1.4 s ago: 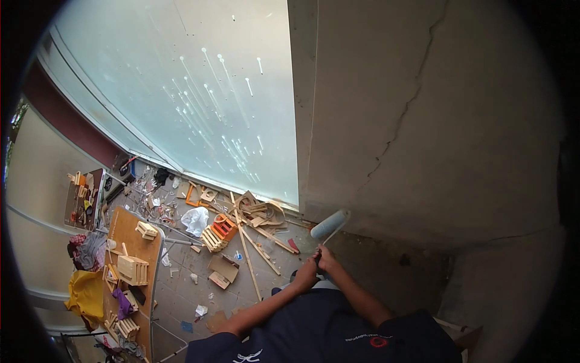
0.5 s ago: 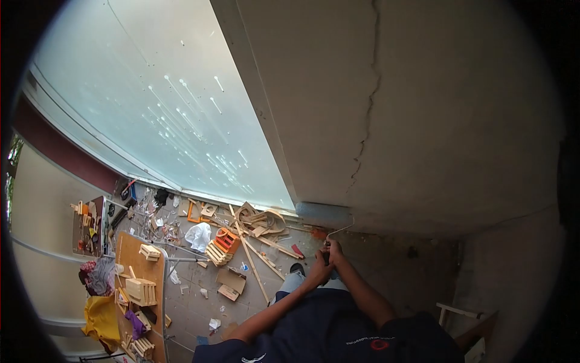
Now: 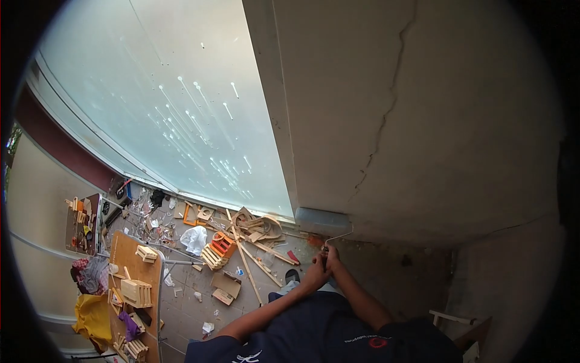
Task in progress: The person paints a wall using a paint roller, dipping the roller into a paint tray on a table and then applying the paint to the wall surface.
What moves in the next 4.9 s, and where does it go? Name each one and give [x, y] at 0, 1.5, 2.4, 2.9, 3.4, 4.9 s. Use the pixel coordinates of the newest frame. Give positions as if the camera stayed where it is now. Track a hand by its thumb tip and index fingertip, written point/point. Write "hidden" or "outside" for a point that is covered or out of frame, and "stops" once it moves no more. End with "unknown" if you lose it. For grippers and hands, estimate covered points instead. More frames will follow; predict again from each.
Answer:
blue paint roller: [323, 219] [301, 227] [300, 233] [304, 227] [326, 217] [324, 207]
left hand: [332, 267]/[324, 254] [319, 261]/[320, 262] [314, 260]/[315, 263] [319, 267]/[320, 268] [319, 271]/[321, 269] [326, 252]/[327, 247]
right hand: [326, 241]/[324, 249] [316, 242]/[319, 245] [314, 243]/[316, 246] [317, 243]/[319, 247] [325, 244]/[326, 252] [325, 237]/[322, 245]

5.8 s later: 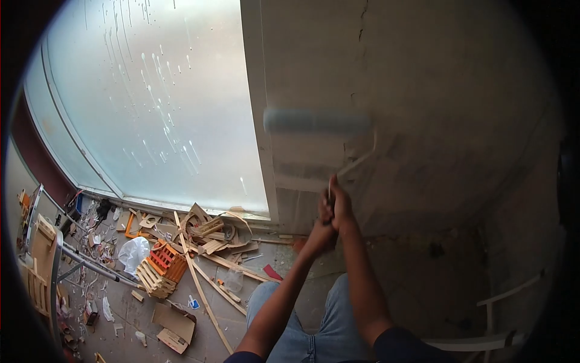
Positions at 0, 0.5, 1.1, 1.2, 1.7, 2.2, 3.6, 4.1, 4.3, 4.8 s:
blue paint roller: [318, 123] [314, 158] [309, 155] [310, 133] [304, 182] [302, 181] [310, 182] [304, 187] [304, 183] [302, 181]
left hand: [340, 215]/[335, 209] [328, 244]/[323, 247] [325, 241]/[318, 245] [326, 233]/[320, 235] [316, 260]/[309, 264] [319, 260]/[313, 267] [325, 262]/[319, 267] [317, 261]/[312, 269] stops
right hand: [336, 176]/[331, 203] [326, 203]/[320, 228] [320, 201]/[315, 226] [322, 189]/[317, 216] [314, 219]/[307, 241] [312, 219]/[309, 241] [322, 220]/[318, 239] [316, 222]/[313, 241] [316, 222]/[312, 241] [315, 217]/[311, 238]

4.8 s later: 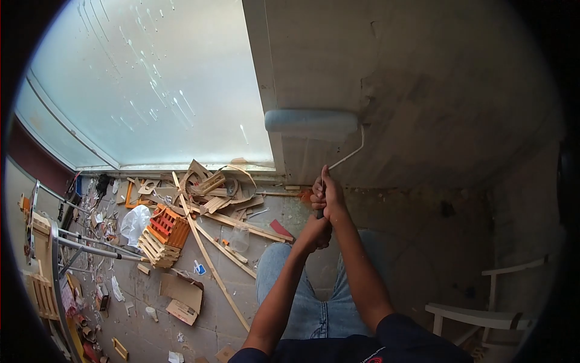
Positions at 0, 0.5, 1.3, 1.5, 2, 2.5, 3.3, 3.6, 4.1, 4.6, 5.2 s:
blue paint roller: [312, 123] [309, 160] [305, 153] [304, 146] [304, 146] [304, 146] [304, 148] [304, 162] [301, 147] [329, 125] [313, 130]
orange brush with wooden handle: [299, 195] [299, 195] [299, 195] [300, 195] [286, 215] stops
left hand: [332, 217]/[326, 222] [321, 232]/[317, 236] [324, 232]/[319, 235] [325, 229]/[319, 232] [326, 228]/[320, 229] [325, 227]/[320, 229] [321, 230]/[314, 231] [317, 233]/[310, 236] [317, 226]/[313, 232] [335, 226]/[332, 233] [334, 223]/[327, 227]
right hand: [329, 164]/[325, 189] [320, 188]/[317, 207] [320, 189]/[315, 203] [320, 199]/[319, 200] [303, 211]/[302, 205] [303, 201]/[302, 200] [322, 187]/[305, 190] [311, 192]/[309, 206] [311, 183]/[310, 199] [338, 174]/[332, 194] [325, 173]/[325, 192]

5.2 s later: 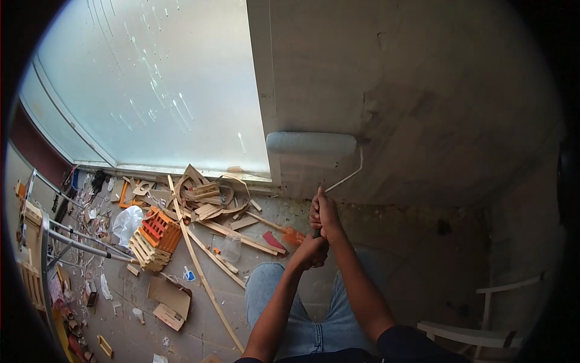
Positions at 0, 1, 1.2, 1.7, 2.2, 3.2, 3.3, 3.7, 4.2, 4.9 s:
blue paint roller: [312, 143] [319, 167] [320, 152] [310, 158] [325, 59] [309, 166] [307, 175] [304, 170] [301, 179] [302, 166]
left hand: [327, 240]/[320, 244] [332, 241]/[327, 247] [334, 238]/[328, 244] [323, 239]/[316, 242] [340, 190]/[334, 185] [321, 238]/[318, 249] [318, 243]/[314, 252] [314, 242]/[309, 250] [314, 246]/[310, 253] [312, 238]/[308, 243]
right hand: [321, 188]/[320, 208] [327, 203]/[325, 219] [329, 191]/[326, 210] [324, 197]/[314, 219] [346, 128]/[330, 162] [323, 200]/[315, 223] [319, 205]/[312, 226] [314, 204]/[308, 224] [314, 207]/[308, 228] [313, 202]/[307, 225]

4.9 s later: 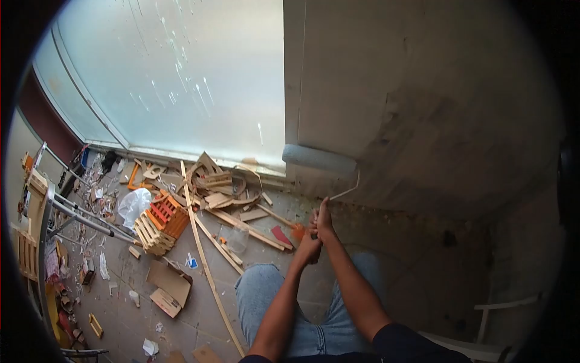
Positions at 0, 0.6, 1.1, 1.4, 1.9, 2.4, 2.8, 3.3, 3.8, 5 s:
blue paint roller: [320, 161] [321, 166] [321, 155] [321, 149] [314, 179] [311, 184] [310, 176] [311, 181] [310, 184] [321, 194]
left hand: [324, 234]/[319, 238] [327, 235]/[324, 244] [324, 233]/[320, 241] [326, 229]/[323, 238] [318, 239]/[311, 245] [312, 237]/[307, 239] [313, 240]/[309, 242] [314, 237]/[309, 236] [312, 235]/[310, 235] [322, 238]/[319, 239]
right hand: [328, 198]/[319, 220] [330, 200]/[322, 220] [330, 193]/[320, 216] [332, 190]/[322, 213] [323, 204]/[314, 221] [317, 206]/[308, 219] [319, 202]/[310, 217] [319, 203]/[309, 217] [313, 204]/[309, 219] [323, 210]/[318, 221]

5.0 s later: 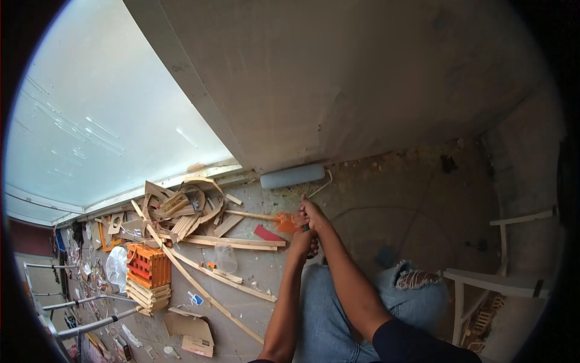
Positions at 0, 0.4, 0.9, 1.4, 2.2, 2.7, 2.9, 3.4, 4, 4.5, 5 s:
blue paint roller: [293, 177] [287, 168] [292, 165] [299, 177] [278, 173] [309, 164] [359, 159] [447, 112] [429, 60] [396, 90] [439, 22]
left hand: [315, 236]/[312, 238] [312, 240]/[312, 242] [315, 244]/[311, 249] [306, 238]/[303, 240] [311, 234]/[305, 221] [343, 270]/[341, 277] [382, 282]/[372, 286] [424, 270]/[412, 273] [457, 204]/[445, 204] [426, 207]/[417, 210] [477, 159]/[462, 156]
right hand: [303, 192]/[302, 209] [299, 191]/[298, 211] [296, 192]/[296, 211] [292, 195]/[293, 212] [293, 193]/[302, 205] [324, 221]/[325, 234] [377, 232]/[371, 244] [452, 218]/[436, 236] [460, 145]/[452, 169] [425, 147]/[421, 182] [472, 105]/[461, 143]

